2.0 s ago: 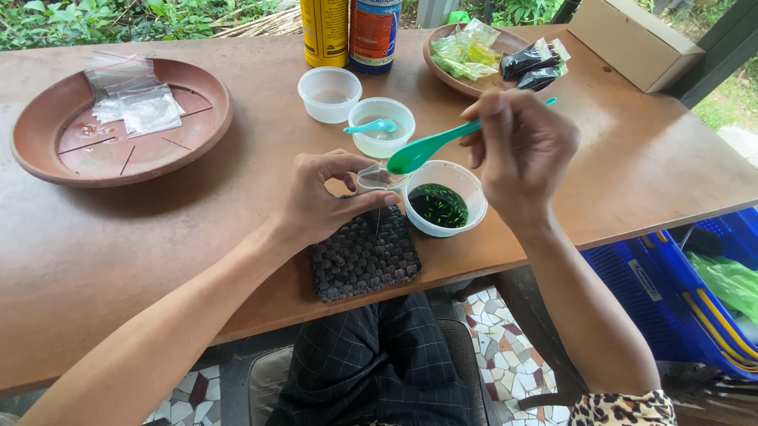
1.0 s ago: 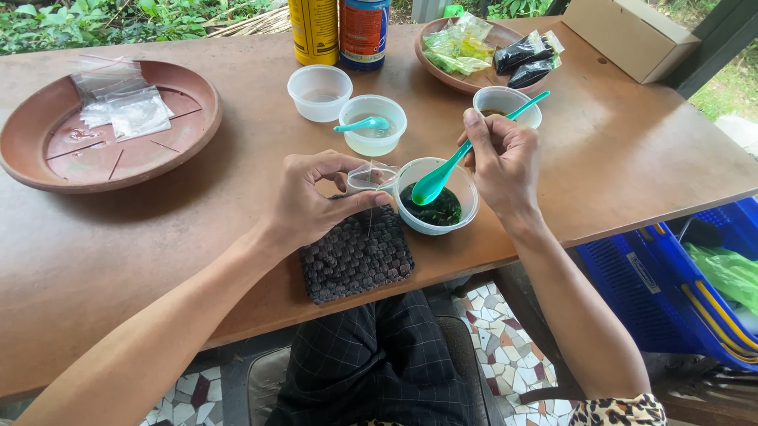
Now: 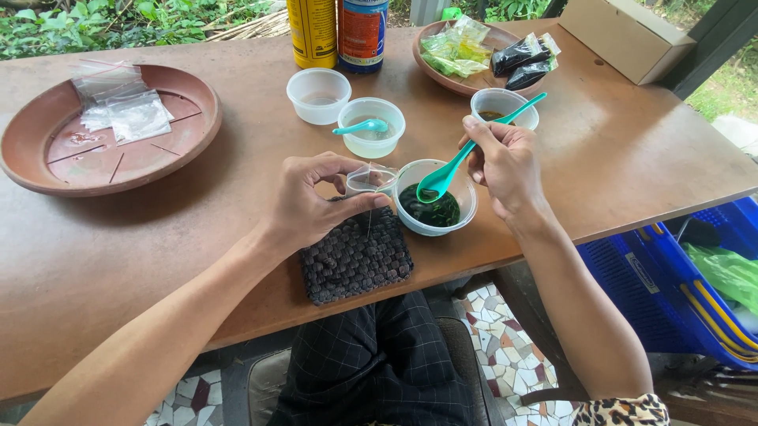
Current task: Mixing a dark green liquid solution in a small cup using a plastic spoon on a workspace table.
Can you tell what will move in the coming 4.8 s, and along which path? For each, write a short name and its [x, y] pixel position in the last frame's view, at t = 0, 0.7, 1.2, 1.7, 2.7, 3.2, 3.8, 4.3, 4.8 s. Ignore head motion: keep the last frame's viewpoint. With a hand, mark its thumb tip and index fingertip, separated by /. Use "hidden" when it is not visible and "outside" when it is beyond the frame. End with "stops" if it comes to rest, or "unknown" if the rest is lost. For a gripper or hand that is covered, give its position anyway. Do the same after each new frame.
teal-green plastic spoon: [455, 164] [434, 132] [411, 151] [460, 108] [450, 157] [447, 156] [447, 157] [444, 151] [446, 157]
left hand: [387, 200]/[379, 174] [387, 201]/[381, 173] [383, 199]/[378, 171] [380, 192]/[378, 174] [380, 184]/[378, 176] [380, 187]/[380, 176] [384, 194]/[380, 175] stops
right hand: [469, 119]/[458, 144] [459, 79]/[448, 108] [432, 115]/[429, 136] [517, 54]/[490, 89] [467, 99]/[456, 130] [463, 104]/[453, 134] [464, 101]/[452, 134] [466, 102]/[452, 128] [461, 103]/[451, 135]

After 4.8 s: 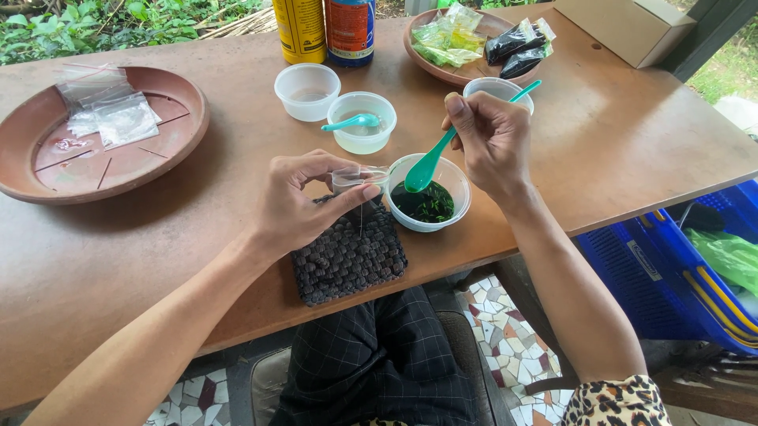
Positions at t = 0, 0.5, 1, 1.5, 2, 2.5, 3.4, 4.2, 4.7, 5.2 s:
teal-green plastic spoon: [438, 150] [433, 158] [443, 151] [440, 127] [393, 143] [440, 119] [444, 150] [432, 160] [440, 155] [448, 135]
left hand: [375, 192]/[370, 173] [376, 191]/[371, 170] [379, 197]/[374, 172] [379, 205]/[374, 175] [377, 202]/[370, 168] [375, 195]/[369, 173] [368, 182]/[369, 178] [370, 183]/[368, 178] [374, 189]/[371, 174] [385, 207]/[378, 173]
right hand: [451, 94]/[442, 127] [434, 105]/[432, 139] [448, 92]/[445, 124] [457, 67]/[452, 105] [419, 78]/[410, 111] [512, 61]/[473, 90] [481, 102]/[457, 130] [438, 109]/[434, 137] [453, 107]/[445, 132] [467, 81]/[459, 108]

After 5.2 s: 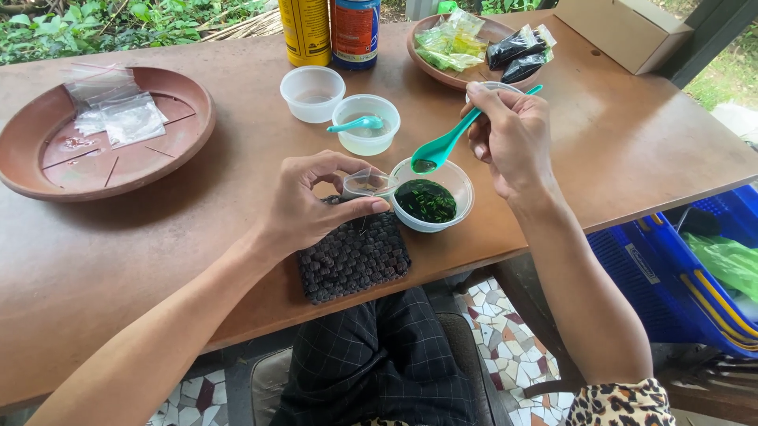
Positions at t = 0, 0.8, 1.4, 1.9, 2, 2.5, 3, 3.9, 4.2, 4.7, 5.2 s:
teal-green plastic spoon: [451, 137] [404, 154] [449, 130] [444, 150] [444, 154] [441, 158] [443, 155] [444, 169] [442, 155] [448, 174] [456, 158]
left hand: [390, 206]/[383, 173] [386, 202]/[380, 172] [380, 187]/[375, 177] [379, 190]/[375, 177] [378, 189]/[375, 174] [383, 200]/[379, 182] [384, 202]/[379, 186] [390, 212]/[384, 185] stops
right hand: [470, 85]/[462, 110] [424, 116]/[421, 134] [500, 82]/[474, 106] [479, 97]/[461, 126] [475, 98]/[459, 130] [465, 107]/[452, 135] [476, 100]/[462, 129] [462, 113]/[449, 142] [479, 105]/[460, 132] [453, 116]/[447, 149] [489, 105]/[473, 136]

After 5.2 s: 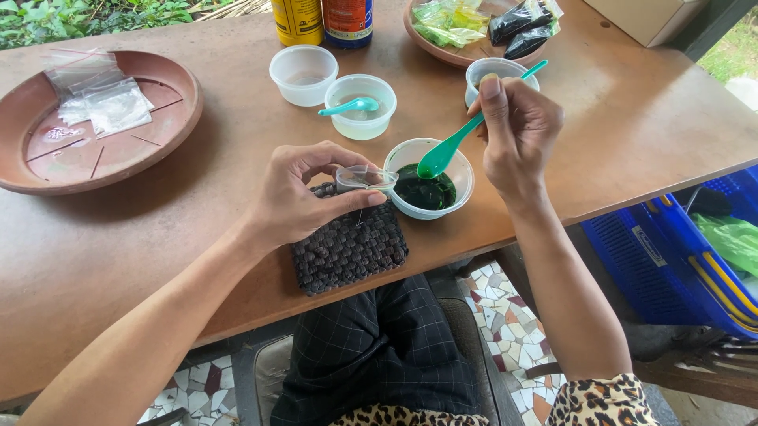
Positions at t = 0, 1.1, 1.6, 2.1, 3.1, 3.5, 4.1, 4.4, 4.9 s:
teal-green plastic spoon: [455, 141] [435, 138] [454, 145] [452, 143] [449, 145] [459, 130] [418, 128] [404, 144] [434, 121]
left hand: [380, 199]/[377, 174] [386, 202]/[379, 173] [385, 201]/[379, 174] [384, 201]/[379, 174] [385, 202]/[379, 172] [386, 204]/[381, 171] [384, 202]/[377, 167] [381, 198]/[376, 164] [378, 183]/[374, 162]
right hand: [490, 82]/[473, 116] [466, 88]/[452, 116] [472, 87]/[463, 124] [481, 86]/[464, 121] [462, 85]/[454, 118] [476, 74]/[467, 105] [443, 60]/[433, 97] [426, 93]/[420, 122] [510, 77]/[469, 97]

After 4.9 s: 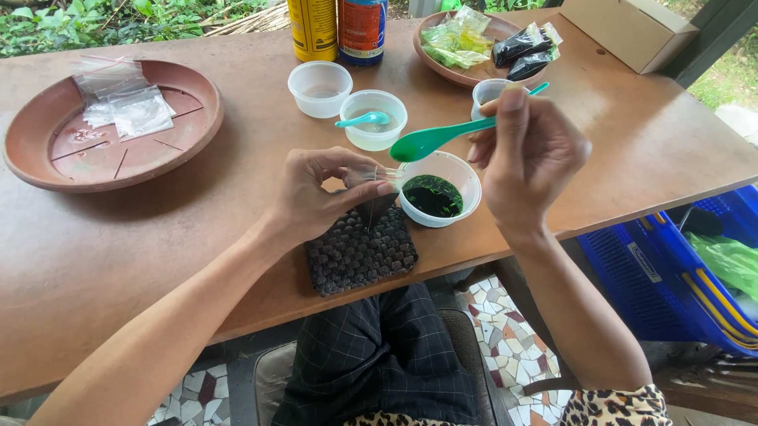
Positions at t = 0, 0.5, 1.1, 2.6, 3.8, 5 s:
teal-green plastic spoon: [448, 134] [471, 145] [452, 165] [447, 141] [467, 133] [454, 168]
left hand: [392, 190]/[388, 170] [386, 180]/[383, 170] [395, 200]/[390, 175] [396, 207]/[392, 174] [395, 195]/[389, 176] [398, 211]/[392, 183]
right hand: [518, 96]/[480, 113] [517, 101]/[493, 127] [471, 112]/[462, 143] [476, 86]/[465, 118] [534, 90]/[498, 114] [479, 115]/[468, 145]

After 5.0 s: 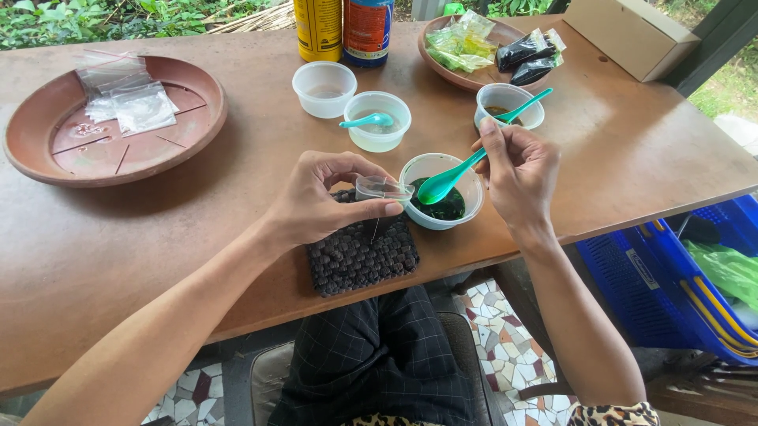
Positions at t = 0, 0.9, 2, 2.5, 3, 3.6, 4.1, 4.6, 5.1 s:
teal-green plastic spoon: [457, 172] [467, 166] [427, 170] [474, 147] [458, 173] [456, 179] [465, 170] [452, 149] [433, 167]
right hand: [484, 120]/[472, 149] [492, 122]/[482, 146] [462, 134]/[455, 157] [534, 103]/[502, 131] [489, 122]/[475, 151] [483, 126]/[473, 155] [488, 125]/[478, 150] [483, 95]/[473, 125] [484, 128]/[465, 150]

